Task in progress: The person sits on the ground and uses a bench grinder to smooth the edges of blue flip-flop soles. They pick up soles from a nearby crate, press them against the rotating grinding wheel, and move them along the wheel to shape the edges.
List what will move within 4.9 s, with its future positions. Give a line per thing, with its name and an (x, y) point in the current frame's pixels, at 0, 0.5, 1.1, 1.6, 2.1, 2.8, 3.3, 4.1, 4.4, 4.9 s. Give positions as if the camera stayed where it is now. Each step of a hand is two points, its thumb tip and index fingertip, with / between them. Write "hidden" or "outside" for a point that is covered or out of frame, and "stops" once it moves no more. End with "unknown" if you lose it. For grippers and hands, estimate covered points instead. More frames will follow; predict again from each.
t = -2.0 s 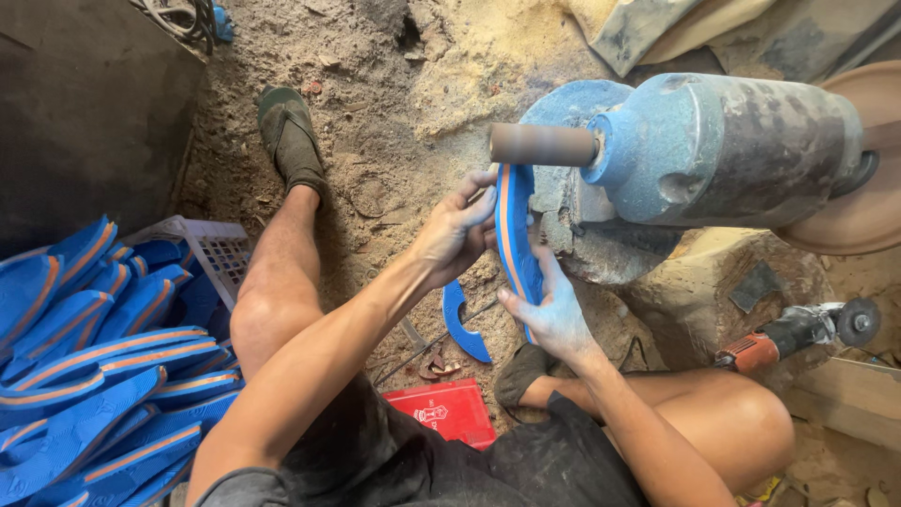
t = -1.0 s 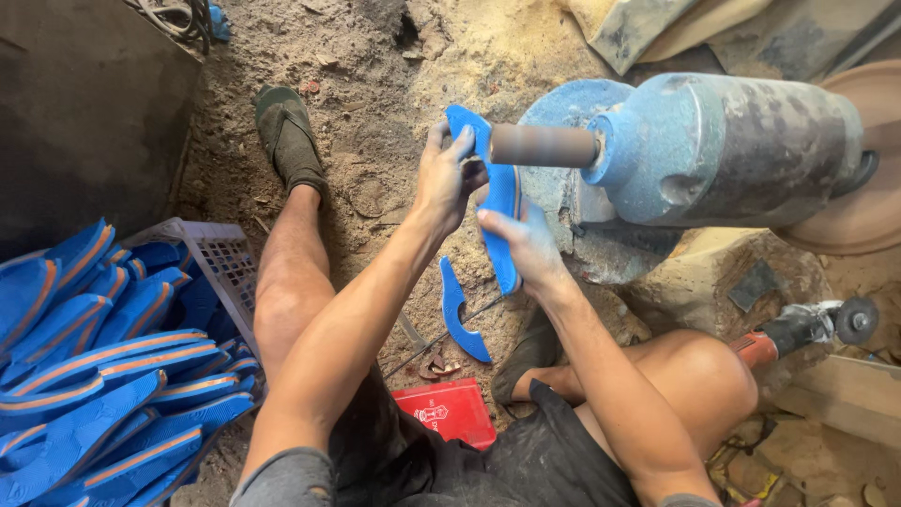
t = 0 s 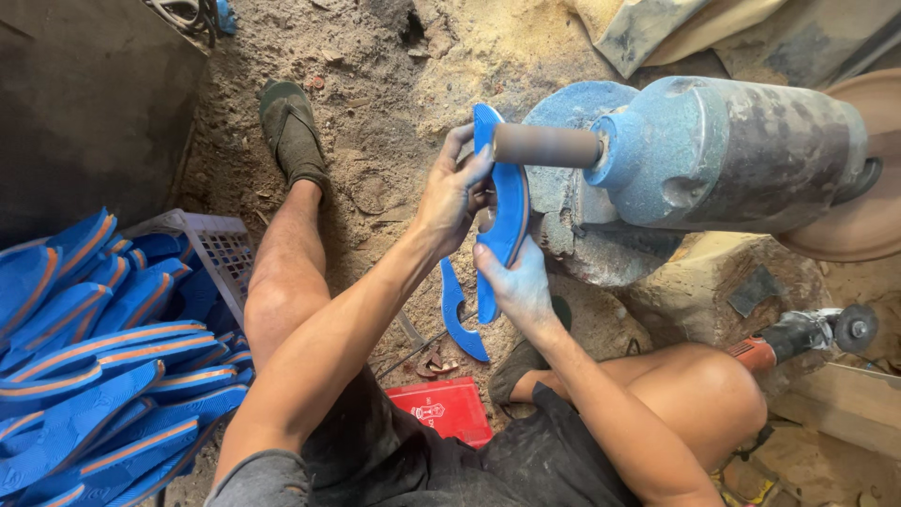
short curved blue foam sole piece with orange stripe: (507, 208) (504, 233) (476, 257) (440, 307) (444, 316) stops
long notched blue foam sole piece with orange stripe: (25, 287) (25, 287) (25, 287) (25, 287) (194, 253) (450, 200) (527, 132) (529, 105) (527, 106) (519, 143)
left hand: (488, 151)/(488, 131) (498, 203)/(502, 167) (463, 229)/(464, 207) (154, 210)/(139, 191) (32, 242)/(20, 224) (415, 91)/(426, 95) (505, 149)/(518, 135) (509, 118)/(526, 113) (508, 130)/(519, 123) (503, 161)/(517, 156)
right hand: (479, 248)/(486, 235) (458, 286)/(467, 276) (451, 306)/(458, 279) (441, 340)/(462, 308) (447, 326)/(460, 304) (465, 259)/(448, 245) (493, 200)/(499, 190) (495, 180)/(497, 176) (492, 182)/(495, 180) (490, 217)/(494, 212)

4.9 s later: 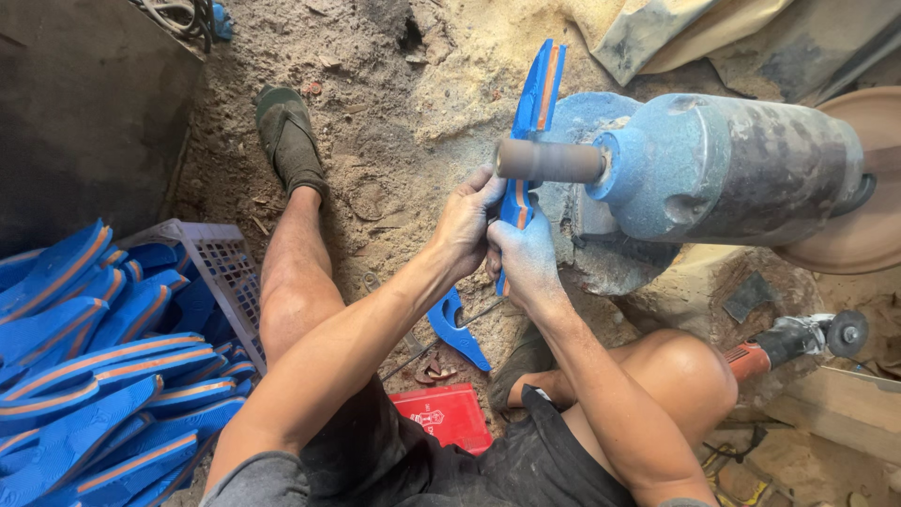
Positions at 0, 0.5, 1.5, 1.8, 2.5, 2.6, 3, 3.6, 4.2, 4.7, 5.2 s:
long notched blue foam sole piece with orange stripe: (522, 158) (538, 122) (509, 181) (439, 212) (544, 87) (543, 84) (542, 92) (541, 99) (560, 94) (560, 97) (550, 118)
left hand: (504, 173)/(518, 167) (512, 134)/(527, 129) (488, 175)/(499, 168) (441, 189)/(445, 180) (505, 146)/(519, 139) (504, 136)/(519, 130) (504, 129)/(518, 131) (510, 155)/(521, 150) (520, 150)/(532, 151) (520, 144)/(532, 144) (515, 178)/(530, 182)
right hand: (491, 228)/(495, 223) (497, 193)/(501, 186) (477, 227)/(480, 226) (497, 224)/(534, 161) (490, 197)/(497, 207) (492, 193)/(498, 195) (492, 189)/(494, 186) (495, 213)/(501, 204) (511, 205)/(515, 205) (509, 202)/(514, 195) (506, 239)/(514, 242)

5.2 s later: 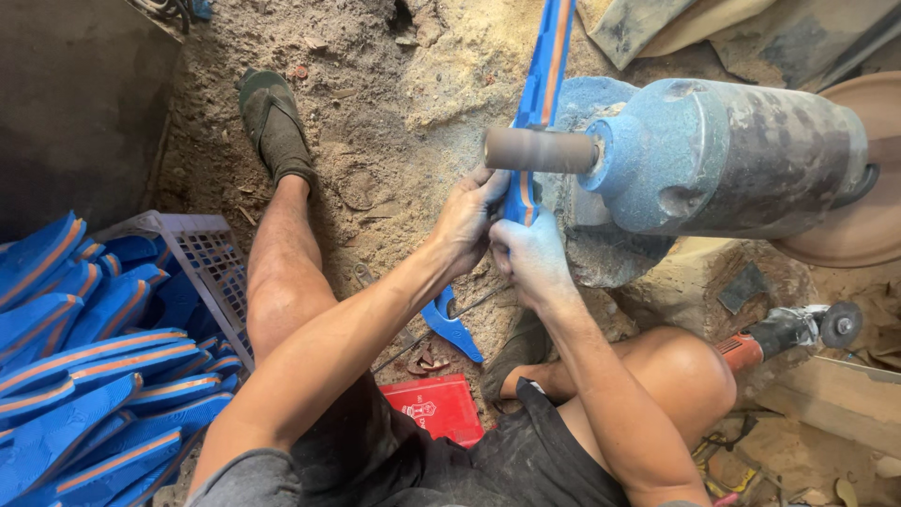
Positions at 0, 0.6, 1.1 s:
long notched blue foam sole piece with orange stripe: (539, 104) (532, 115) (548, 85)
left hand: (506, 166)/(521, 170) (489, 144)/(501, 131) (498, 95)/(518, 90)
right hand: (496, 230)/(504, 233) (487, 217)/(491, 228) (477, 179)/(485, 157)

